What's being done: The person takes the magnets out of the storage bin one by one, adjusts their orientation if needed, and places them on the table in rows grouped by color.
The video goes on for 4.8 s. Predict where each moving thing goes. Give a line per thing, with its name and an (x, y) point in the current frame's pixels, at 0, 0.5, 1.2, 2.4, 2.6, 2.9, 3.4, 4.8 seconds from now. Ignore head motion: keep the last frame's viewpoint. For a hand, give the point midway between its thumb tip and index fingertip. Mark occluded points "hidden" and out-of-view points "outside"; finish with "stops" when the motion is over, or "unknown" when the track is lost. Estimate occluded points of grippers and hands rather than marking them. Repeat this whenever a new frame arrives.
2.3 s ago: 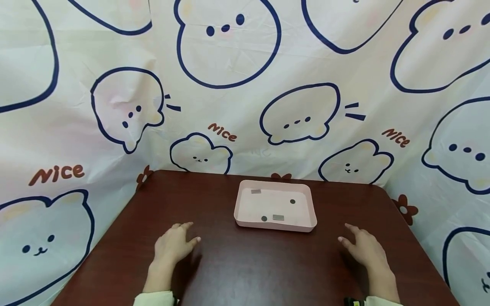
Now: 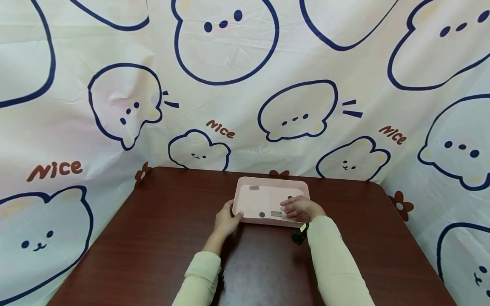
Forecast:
rectangular silver magnet: (276, 213) (276, 213) (277, 215) (281, 205) (282, 205) (290, 208) (308, 208) (327, 217)
right hand: (278, 207) (274, 215) (275, 216) (281, 205) (282, 205) (291, 208) (307, 208) (327, 219)

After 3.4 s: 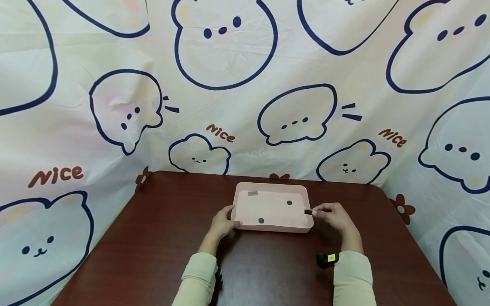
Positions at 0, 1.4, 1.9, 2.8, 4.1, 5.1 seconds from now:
rectangular silver magnet: (309, 212) (327, 220) (326, 223) (328, 223) hidden (328, 224)
right hand: (308, 212) (327, 222) (326, 224) (326, 217) (290, 200) (266, 196)

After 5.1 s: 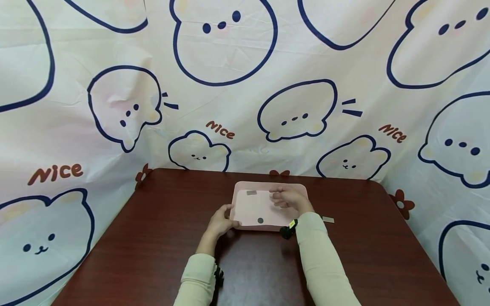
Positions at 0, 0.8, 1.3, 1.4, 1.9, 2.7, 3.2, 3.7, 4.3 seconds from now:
rectangular silver magnet: (251, 192) (251, 192) (251, 192) (252, 194) (250, 195) (252, 199) (253, 194) (254, 196) (265, 196)
right hand: (266, 193) (253, 193) (250, 195) (250, 196) (248, 195) (251, 200) (252, 195) (253, 195) (265, 195)

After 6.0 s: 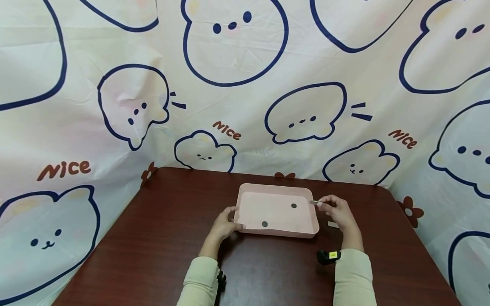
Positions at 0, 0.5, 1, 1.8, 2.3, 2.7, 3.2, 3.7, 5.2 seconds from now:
rectangular silver magnet: (314, 202) (330, 206) (343, 212) (359, 225) (361, 226) stops
right hand: (314, 203) (330, 208) (343, 213) (357, 226) (362, 230) unknown

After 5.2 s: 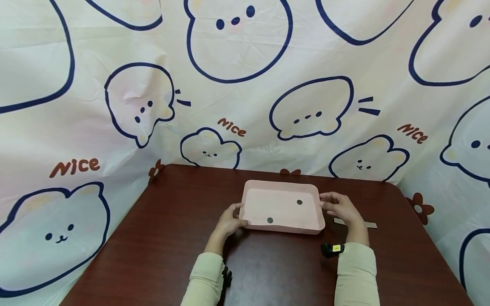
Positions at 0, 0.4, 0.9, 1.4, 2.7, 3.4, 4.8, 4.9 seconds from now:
round dark magnet: (299, 202) (299, 202) (299, 202) (299, 202) (295, 203) (295, 201) (317, 215) (319, 217)
right hand: (316, 198) (306, 196) (296, 194) (290, 198) (289, 205) (291, 203) (313, 217) (315, 218)

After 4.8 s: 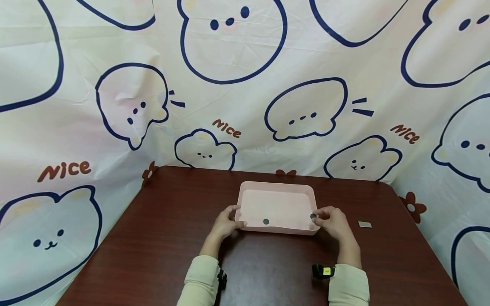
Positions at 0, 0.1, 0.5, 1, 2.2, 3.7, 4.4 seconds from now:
round dark magnet: (313, 216) (315, 218) (324, 222) (334, 229) (337, 240) (337, 241) hidden
right hand: (309, 218) (311, 219) (320, 224) (329, 231) (334, 241) (312, 215) (294, 209)

